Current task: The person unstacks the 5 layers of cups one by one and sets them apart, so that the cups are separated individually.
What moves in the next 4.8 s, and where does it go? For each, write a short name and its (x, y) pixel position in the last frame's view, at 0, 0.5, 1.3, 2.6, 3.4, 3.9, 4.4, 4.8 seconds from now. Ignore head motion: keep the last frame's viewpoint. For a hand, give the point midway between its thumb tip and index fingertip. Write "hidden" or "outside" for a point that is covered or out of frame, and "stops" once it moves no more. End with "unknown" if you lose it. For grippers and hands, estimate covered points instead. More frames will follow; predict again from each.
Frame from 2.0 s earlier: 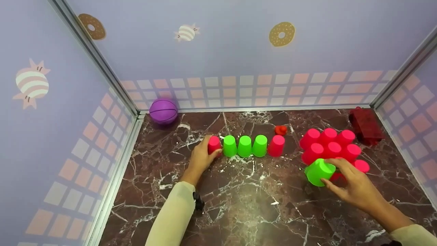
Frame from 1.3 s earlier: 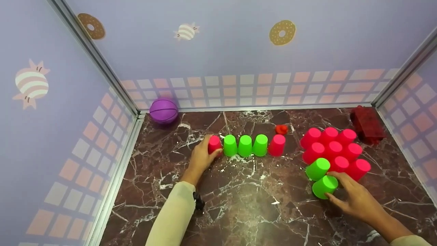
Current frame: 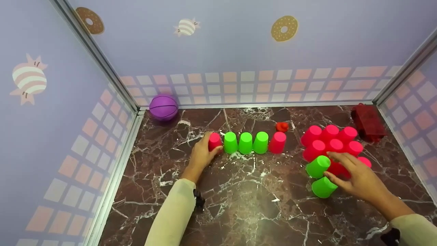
pink plastic cup: (277, 142) (277, 142) (277, 142) (286, 138) (288, 135) (288, 135) (290, 134) (291, 133)
right hand: (324, 162) (306, 142) (279, 136) (285, 131) (290, 127) (290, 126) (274, 128) (258, 138)

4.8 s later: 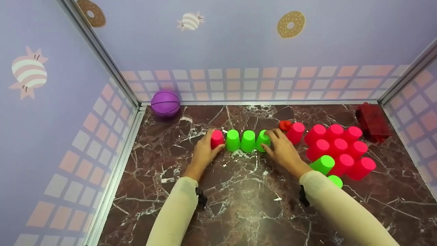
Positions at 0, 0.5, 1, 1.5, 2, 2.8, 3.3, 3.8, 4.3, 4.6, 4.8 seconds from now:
green plastic cup: (262, 141) (264, 141) (287, 144) (297, 146) stops
right hand: (261, 136) (263, 136) (285, 138) (296, 140) (296, 142) (286, 133) (255, 132) (244, 136) (244, 138) (248, 137) (252, 137)

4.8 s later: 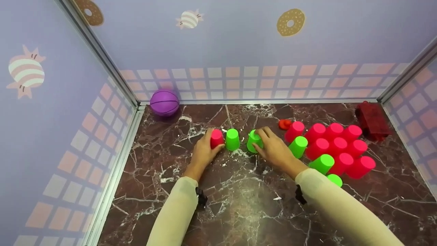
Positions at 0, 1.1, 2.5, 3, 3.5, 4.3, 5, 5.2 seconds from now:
green plastic cup: (254, 141) (298, 163) (300, 164) (298, 163) stops
green plastic cup: (232, 139) (232, 139) (232, 139) (232, 139) (232, 139) (231, 139) (247, 132) (261, 128)
right hand: (252, 137) (293, 159) (295, 155) (273, 141) (241, 138) (228, 135) (244, 128) (258, 123)

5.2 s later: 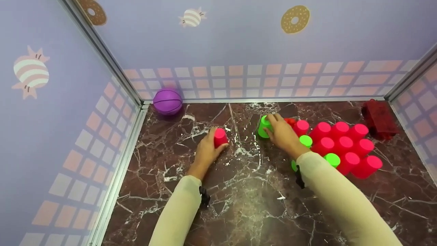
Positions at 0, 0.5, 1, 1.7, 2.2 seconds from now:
green plastic cup: (264, 127) (274, 128) stops
pink plastic cup: (221, 138) (221, 138) (221, 138) (251, 140) (278, 142)
left hand: (220, 133) (220, 133) (220, 134) (253, 137) (277, 141)
right hand: (262, 122) (273, 121) (273, 122) (272, 118) (271, 119)

